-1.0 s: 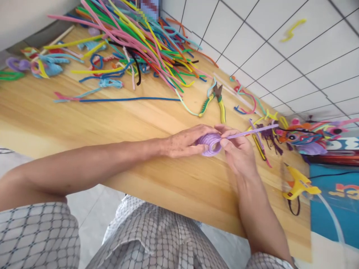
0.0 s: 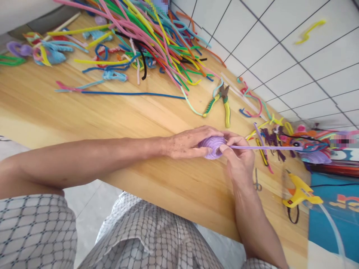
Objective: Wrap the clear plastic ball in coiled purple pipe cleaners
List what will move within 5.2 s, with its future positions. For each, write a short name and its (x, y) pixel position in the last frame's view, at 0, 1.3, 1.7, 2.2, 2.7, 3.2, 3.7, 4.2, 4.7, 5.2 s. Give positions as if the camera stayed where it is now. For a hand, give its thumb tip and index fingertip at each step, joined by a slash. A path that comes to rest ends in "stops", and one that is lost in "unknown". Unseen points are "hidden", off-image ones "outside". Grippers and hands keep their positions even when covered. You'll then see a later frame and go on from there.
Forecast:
left hand: (214, 155)/(226, 140) (221, 159)/(232, 139) (222, 155)/(231, 138) (220, 154)/(230, 138) (220, 156)/(232, 139) (218, 157)/(230, 140) (219, 160)/(231, 139) (217, 157)/(229, 141) stops

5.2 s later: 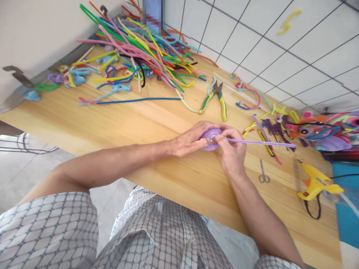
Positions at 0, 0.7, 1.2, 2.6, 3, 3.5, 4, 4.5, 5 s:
left hand: (213, 143)/(224, 130) (213, 143)/(224, 130) (213, 143)/(226, 132) (214, 142)/(220, 139) (213, 137)/(217, 133) (213, 137)/(218, 132) (212, 138)/(217, 132) (213, 142)/(219, 137) (212, 142)/(218, 133)
right hand: (216, 135)/(219, 139) (215, 136)/(218, 139) (216, 136)/(220, 139) (216, 134)/(219, 138) (215, 136)/(220, 126) (212, 139)/(219, 128) (213, 140)/(220, 129) (215, 145)/(217, 135) (215, 145)/(215, 135)

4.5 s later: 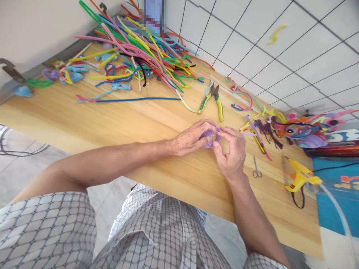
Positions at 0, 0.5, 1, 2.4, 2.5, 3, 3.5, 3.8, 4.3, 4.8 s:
left hand: (214, 140)/(219, 135) (213, 140)/(218, 132) (212, 142)/(216, 135) (209, 141)/(212, 126) (208, 141)/(213, 127) (209, 137)/(214, 129) (208, 138)/(210, 126) stops

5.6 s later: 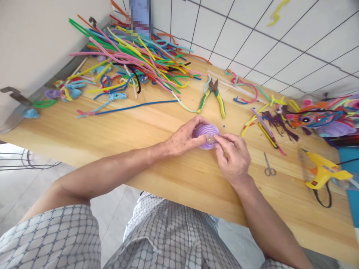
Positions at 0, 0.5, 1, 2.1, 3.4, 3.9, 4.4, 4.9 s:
ball wrapped in coiled purple pipe cleaner: (206, 137) (206, 136) (207, 136) (206, 135) (207, 134) (207, 132) (203, 128) (203, 133)
left hand: (209, 138)/(209, 128) (208, 138)/(210, 125) (209, 139)/(208, 126) (210, 138)/(207, 125) (209, 137)/(206, 121) (207, 134)/(206, 118) (205, 132)/(201, 116) (206, 136)/(206, 121)
right hand: (217, 144)/(212, 135) (213, 145)/(212, 135) (212, 146)/(213, 136) (211, 144)/(213, 135) (215, 141)/(215, 134) (221, 139)/(219, 134) (229, 162)/(227, 160) (311, 174)/(322, 176)

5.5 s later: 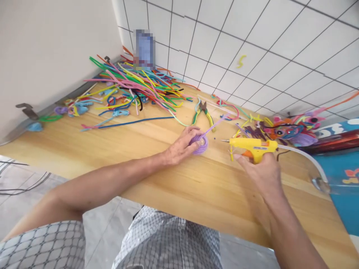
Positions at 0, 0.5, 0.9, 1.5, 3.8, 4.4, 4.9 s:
yellow hot glue gun: (254, 148) (233, 136) (228, 137) (228, 137) (311, 170) (295, 170) (295, 170)
right hand: (236, 152)/(248, 155) (225, 142)/(230, 139) (226, 143)/(228, 139) (226, 144)/(227, 139) (299, 169)/(302, 171) (245, 159)/(247, 146) (213, 139)/(208, 135)

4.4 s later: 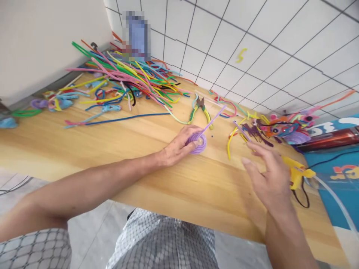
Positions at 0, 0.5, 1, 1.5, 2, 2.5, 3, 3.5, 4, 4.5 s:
left hand: (199, 144)/(207, 132) (199, 144)/(209, 133) (199, 144)/(205, 132) (200, 144)/(203, 134) (200, 144)/(202, 136) (201, 145)/(202, 138) stops
right hand: (245, 159)/(246, 146) (212, 138)/(206, 134) (210, 141)/(202, 138) (210, 142)/(201, 140) (210, 142)/(202, 141) (211, 143)/(202, 142) (209, 144)/(203, 142) (206, 146)/(201, 142) stops

